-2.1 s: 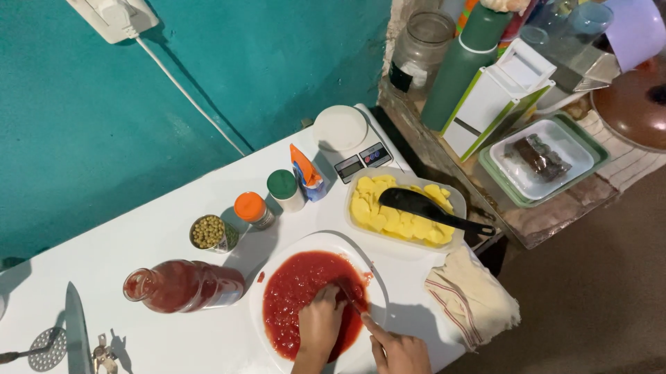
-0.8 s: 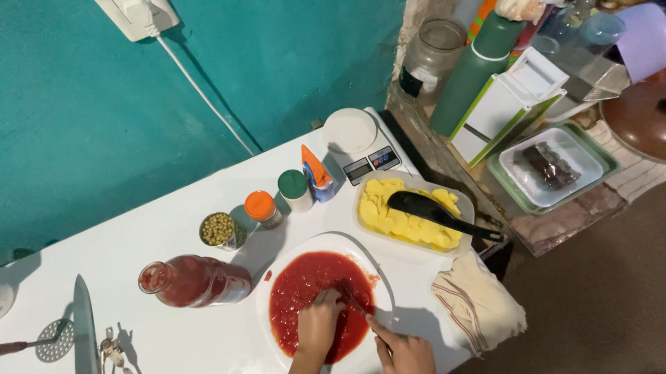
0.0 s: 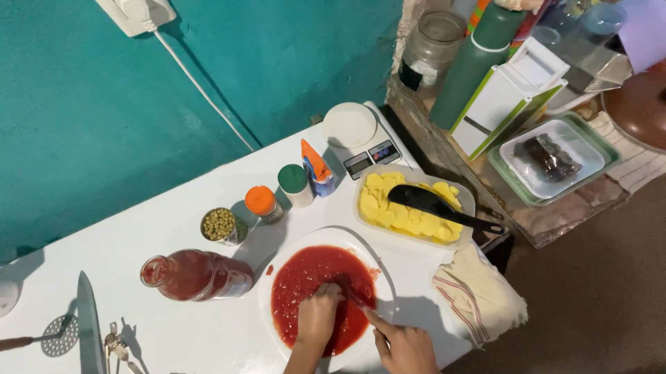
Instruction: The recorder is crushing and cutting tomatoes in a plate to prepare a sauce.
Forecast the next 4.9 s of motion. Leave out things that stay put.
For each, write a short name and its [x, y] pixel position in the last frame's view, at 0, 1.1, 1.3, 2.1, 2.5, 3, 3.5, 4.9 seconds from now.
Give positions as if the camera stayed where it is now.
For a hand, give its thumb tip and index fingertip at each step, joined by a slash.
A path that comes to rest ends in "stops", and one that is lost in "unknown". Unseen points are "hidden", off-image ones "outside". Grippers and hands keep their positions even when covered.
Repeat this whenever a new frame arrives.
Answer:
small table knife with dark handle: [362, 305] [377, 302] [376, 306] [369, 304] [370, 308] [363, 306] [359, 297] [360, 303]
left hand: [340, 296]/[336, 294] [364, 299]/[347, 273] [362, 300]/[350, 274] [353, 297]/[347, 282] [352, 301]/[350, 290] [351, 302]/[346, 300] [340, 300]/[340, 298] [336, 293]/[334, 287]
right hand: [379, 335]/[366, 305] [392, 334]/[384, 305] [385, 335]/[378, 306] [386, 338]/[378, 309] [387, 336]/[377, 310] [380, 337]/[368, 307] [377, 328]/[365, 300] [377, 335]/[368, 306]

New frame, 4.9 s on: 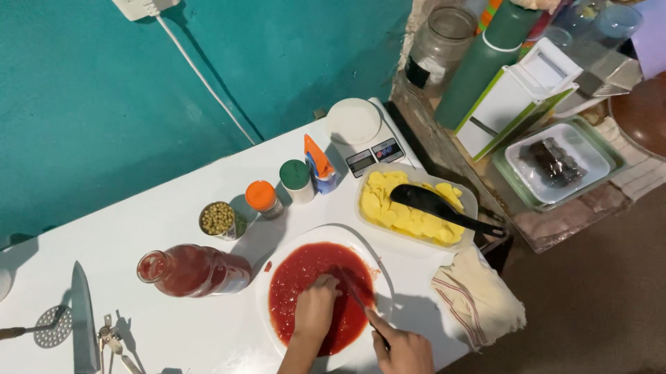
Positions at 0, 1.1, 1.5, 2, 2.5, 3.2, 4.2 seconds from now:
left hand: [338, 292]/[336, 286] [334, 288]/[331, 290] [336, 289]/[332, 289] [340, 294]/[335, 278] [345, 301]/[339, 289] [332, 302]/[336, 297] [343, 301]/[344, 297]

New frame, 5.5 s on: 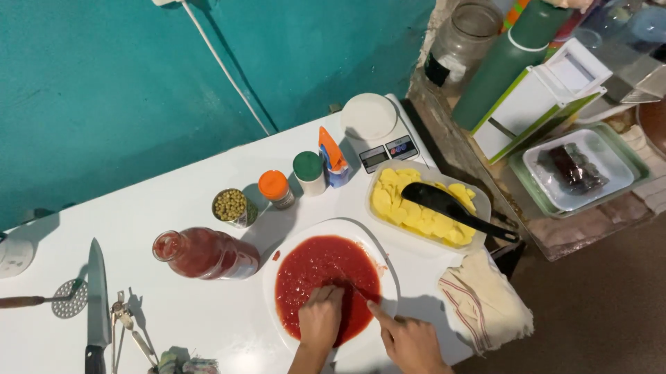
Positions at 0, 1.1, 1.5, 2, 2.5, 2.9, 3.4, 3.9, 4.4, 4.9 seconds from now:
small table knife with dark handle: [364, 298] [362, 288] [365, 295] [344, 288] [337, 297] [332, 298] [341, 296] [358, 281] [382, 294] [377, 304]
left hand: [334, 298]/[340, 289] [335, 288]/[337, 283] [331, 289]/[329, 276] [323, 292]/[320, 282] [319, 297]/[306, 279] [314, 294]/[305, 283] [325, 299]/[311, 282] [343, 303]/[342, 286] [347, 303]/[351, 284] [352, 293]/[354, 284]
right hand: [385, 328]/[370, 298] [383, 314]/[369, 290] [388, 322]/[372, 296] [366, 317]/[351, 291] [360, 326]/[344, 299] [356, 334]/[340, 301] [365, 325]/[347, 296] [375, 308]/[362, 279] [401, 330]/[391, 299] [399, 341]/[384, 307]

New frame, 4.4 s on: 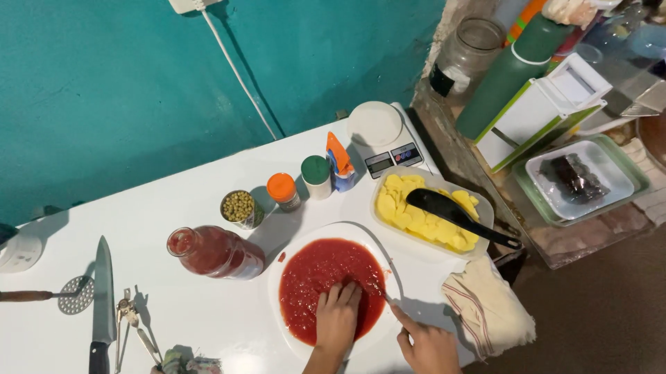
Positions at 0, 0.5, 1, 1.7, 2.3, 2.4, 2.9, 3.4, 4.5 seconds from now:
small table knife with dark handle: [386, 297] [380, 308] [373, 300] [361, 300] [349, 305] [354, 307] [346, 303] [342, 289] [350, 305]
left hand: [351, 306]/[356, 287] [356, 296]/[358, 287] [345, 300]/[343, 292] [333, 306]/[332, 295] [324, 309]/[319, 295] [322, 310]/[318, 296] [320, 308]/[302, 287] [326, 306]/[310, 286] [327, 317]/[301, 291]
right hand: [404, 334]/[395, 303] [402, 345]/[388, 311] [388, 332]/[377, 299] [376, 333]/[365, 302] [370, 338]/[355, 305] [374, 338]/[359, 308] [366, 334]/[352, 303] [359, 320]/[347, 291] [371, 335]/[356, 304]

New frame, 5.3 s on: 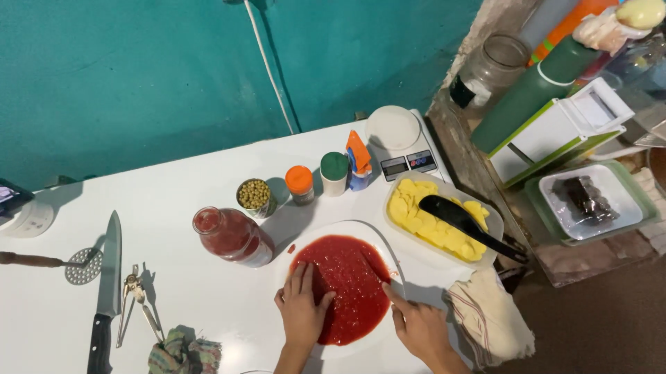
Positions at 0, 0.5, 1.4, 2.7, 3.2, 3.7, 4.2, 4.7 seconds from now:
small table knife with dark handle: [380, 279] [367, 274] [342, 289] [365, 297] [377, 275] [352, 276] [345, 302] [340, 312]
left hand: [333, 293]/[308, 265] [346, 293]/[339, 268] [321, 310]/[314, 283] [334, 336]/[308, 295] [340, 347]/[311, 294] [340, 341]/[311, 295] [340, 336]/[312, 296] [337, 340]/[310, 305]
right hand: [398, 310]/[384, 279] [384, 303]/[370, 275] [362, 319]/[348, 290] [383, 328]/[369, 297] [393, 300]/[382, 274] [372, 307]/[358, 277] [365, 332]/[350, 304] [365, 340]/[348, 311]

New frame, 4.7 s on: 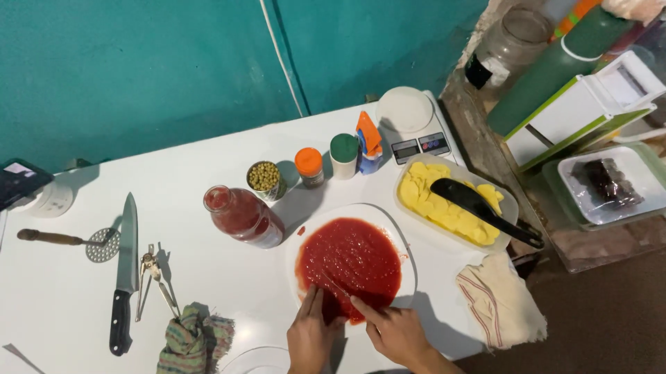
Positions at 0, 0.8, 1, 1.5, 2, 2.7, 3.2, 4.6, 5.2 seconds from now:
small table knife with dark handle: [347, 294] [365, 297] [375, 290] [387, 274] [374, 278] [356, 290] [362, 285] [370, 279] [351, 296]
left hand: [344, 321]/[317, 287] [328, 308]/[322, 287] [332, 306]/[327, 287] [337, 302]/[333, 280] [337, 301]/[336, 281] [337, 303]/[334, 284] [336, 303]/[333, 284] [364, 314]/[380, 280] [297, 274]/[326, 254]
right hand: [371, 322]/[355, 294] [386, 326]/[370, 298] [394, 320]/[379, 290] [403, 302]/[392, 273] [392, 306]/[380, 279] [378, 321]/[362, 291] [381, 314]/[367, 285] [392, 302]/[386, 279] [380, 321]/[374, 297]

